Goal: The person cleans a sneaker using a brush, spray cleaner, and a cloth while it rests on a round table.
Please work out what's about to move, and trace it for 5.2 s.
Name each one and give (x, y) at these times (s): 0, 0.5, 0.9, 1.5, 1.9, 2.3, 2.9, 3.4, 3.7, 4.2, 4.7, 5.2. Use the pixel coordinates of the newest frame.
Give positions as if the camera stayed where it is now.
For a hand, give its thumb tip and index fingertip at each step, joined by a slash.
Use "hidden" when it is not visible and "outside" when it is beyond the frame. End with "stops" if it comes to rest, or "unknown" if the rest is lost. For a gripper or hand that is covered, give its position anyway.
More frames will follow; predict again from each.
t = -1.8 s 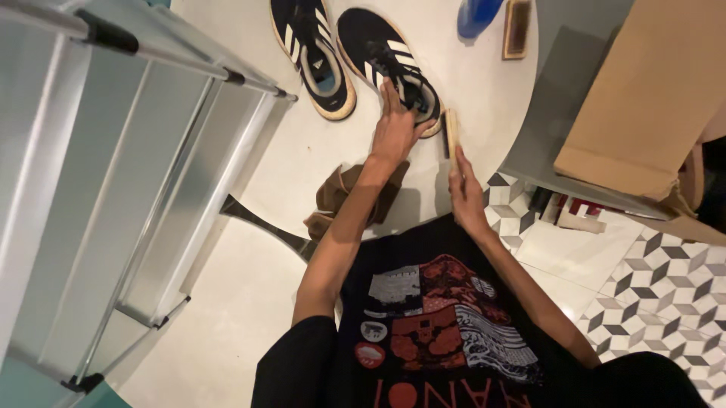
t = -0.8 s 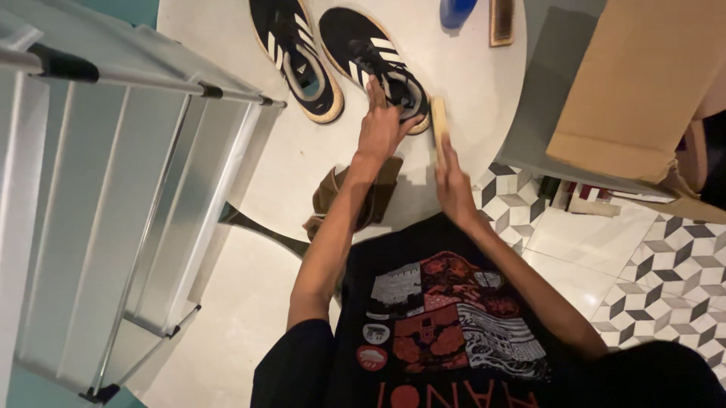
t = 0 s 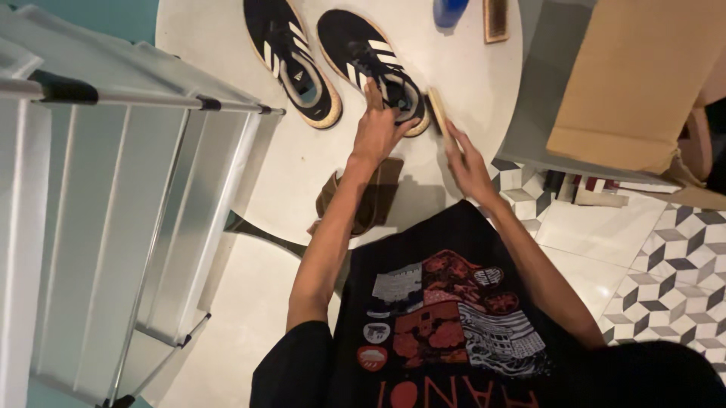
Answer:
black sneaker with white stripes: (371, 68) (372, 67) (371, 70) (371, 70) (370, 66) (370, 66) (368, 64) (379, 65) (393, 69) (402, 68) stops
long wooden brush: (442, 127) (443, 146) (440, 131) (441, 134) (432, 91) (435, 121) (434, 106) (439, 188) (447, 177) (390, 156) (394, 154) (403, 158)
left hand: (418, 123)/(400, 110) (415, 123)/(397, 113) (416, 121)/(398, 109) (415, 122)/(395, 113) (415, 122)/(398, 108) (416, 122)/(400, 105) (416, 122)/(398, 106) (417, 120)/(395, 110) (403, 131)/(385, 109) (398, 131)/(381, 69) stops
right hand: (447, 149)/(446, 122) (445, 175)/(446, 150) (440, 153)/(444, 126) (439, 158)/(442, 134) (433, 116)/(439, 94) (431, 148)/(443, 121) (429, 128)/(439, 103) (449, 214)/(451, 182) (470, 189)/(470, 178) (400, 161)/(400, 151) (404, 158)/(405, 150) (414, 163)/(416, 154)

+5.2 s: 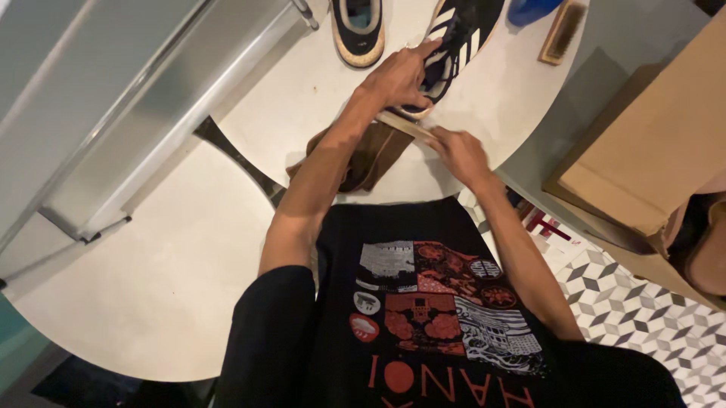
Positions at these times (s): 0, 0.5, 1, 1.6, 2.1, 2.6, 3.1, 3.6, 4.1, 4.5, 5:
long wooden brush: (416, 133) (425, 132) (430, 147) (439, 150) (423, 138) (427, 137) (423, 131) (414, 125) (406, 123) (428, 147) (427, 141)
left hand: (421, 105)/(431, 40) (425, 107)/(435, 42) (425, 105)/(432, 47) (427, 104)/(419, 83) (419, 108)/(435, 47) (420, 106)/(431, 71) (425, 104)/(416, 89) (433, 105)/(436, 67) (436, 103)/(423, 89) stops
right hand: (426, 141)/(429, 133) (443, 146)/(443, 138) (446, 162)/(452, 159) (453, 168)/(458, 164) (440, 149)/(440, 140) (443, 146)/(444, 139) (440, 145)/(441, 139) (417, 128)/(423, 125) (411, 133)/(414, 122) (437, 169)/(444, 173) (437, 159)/(445, 161)

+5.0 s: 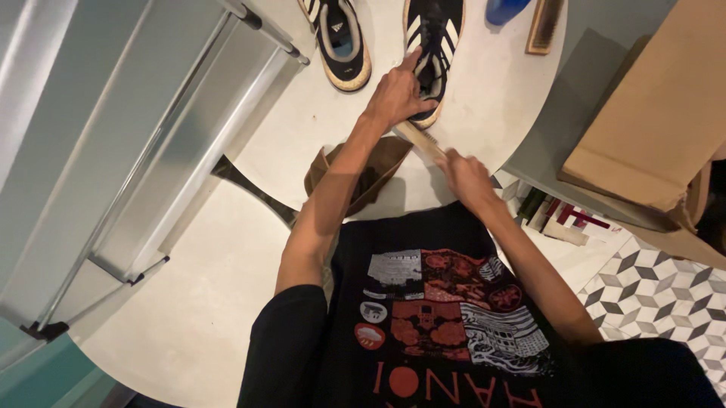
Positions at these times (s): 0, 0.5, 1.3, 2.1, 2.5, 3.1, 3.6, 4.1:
long wooden brush: (427, 145) (415, 137) (442, 143) (501, 149) (460, 116) (459, 102) (460, 93) (462, 115)
left hand: (431, 107)/(412, 99) (428, 110)/(419, 59) (426, 112)/(411, 100) (435, 111)/(415, 105) (448, 106)/(427, 110) stops
right hand: (439, 161)/(449, 162) (417, 141)/(421, 133) (459, 151)/(465, 154) (504, 172)/(509, 162) (456, 135)/(464, 115) (449, 128)/(462, 107) (455, 116)/(468, 92) (460, 137)/(467, 116)

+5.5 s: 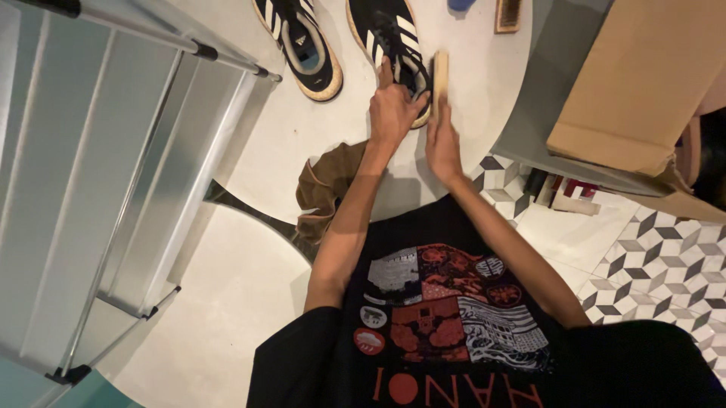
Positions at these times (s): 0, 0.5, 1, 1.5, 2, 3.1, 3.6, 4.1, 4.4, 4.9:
long wooden brush: (440, 88) (438, 84) (439, 87) (438, 122) (439, 173) (481, 89) stops
brown cloth: (330, 188) (330, 188) (330, 188) (330, 188) (330, 188) (341, 191) (409, 168) (402, 162) (396, 168) (397, 169)
left hand: (428, 98)/(407, 103) (426, 97)/(408, 101) (429, 100)/(407, 103) (428, 101)/(408, 104) (426, 102)/(406, 105) (410, 174)/(406, 171) (426, 113)/(415, 84) (416, 118)/(414, 101) stops
right hand: (434, 120)/(446, 95) (428, 110)/(441, 85) (433, 112)/(444, 88) (428, 146)/(441, 117) (438, 189)/(441, 164) (445, 147)/(444, 153) (474, 111)/(474, 115) (439, 110)/(436, 100) (428, 145)/(428, 135) (434, 107)/(434, 96)

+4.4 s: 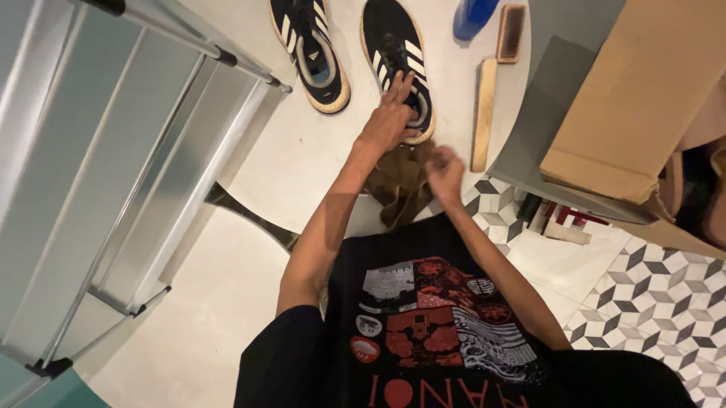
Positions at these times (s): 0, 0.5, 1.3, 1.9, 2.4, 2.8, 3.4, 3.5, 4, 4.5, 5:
black sneaker with white stripes: (397, 66) (398, 64) (396, 66) (399, 65) (398, 65) (396, 66) (388, 72) (388, 72) (390, 54) (396, 55) (396, 49)
brown cloth: (399, 181) (404, 181) (396, 181) (398, 184) (396, 183) (381, 193) (376, 189) (371, 186) (360, 175) (377, 189) (384, 182)
left hand: (416, 137)/(415, 120) (415, 134)/(417, 118) (415, 136)/(416, 118) (418, 135)/(419, 117) (423, 135)/(420, 116) (419, 135)/(421, 115) (383, 157)/(378, 153) (369, 153)/(365, 148) (372, 111)/(368, 95) (374, 121)/(368, 110) (396, 134)/(389, 119)
right hand: (429, 163)/(429, 153) (436, 128)/(438, 117) (435, 150)/(433, 132) (426, 156)/(431, 139) (440, 137)/(448, 128) (403, 167)/(403, 163) (419, 139)/(424, 114) (407, 133)/(413, 103) (391, 129)/(401, 102) (398, 129)/(410, 97) (403, 126)/(413, 94)

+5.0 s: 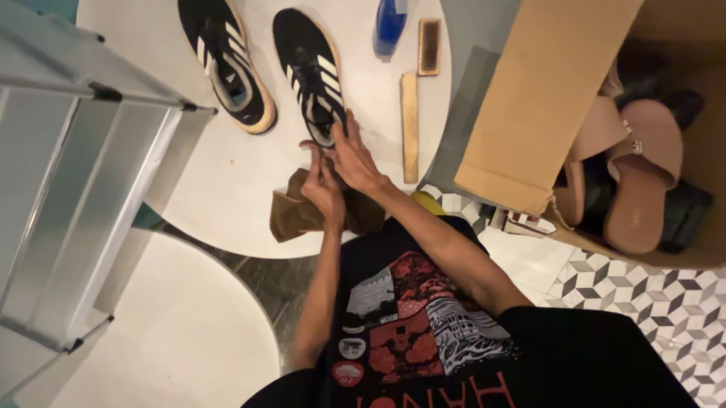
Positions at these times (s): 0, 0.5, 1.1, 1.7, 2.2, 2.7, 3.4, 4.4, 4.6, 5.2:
black sneaker with white stripes: (310, 77) (335, 84) (321, 84) (322, 81) (326, 81) (319, 82) (314, 87) stops
brown cloth: (318, 206) (333, 200) (317, 213) (318, 214) (322, 214) (323, 211) (324, 213) (334, 208) (327, 210) (336, 210)
left hand: (322, 159)/(314, 145) (301, 145)/(293, 135) (340, 175)/(330, 151) (318, 150)/(302, 122) (342, 160)/(317, 139) (345, 160)/(323, 140) (350, 155)/(306, 136) (339, 160)/(308, 129) (336, 164)/(304, 142) (369, 183)/(350, 158)
right hand: (330, 150)/(335, 119) (339, 145)/(350, 119) (339, 145)/(345, 117) stops

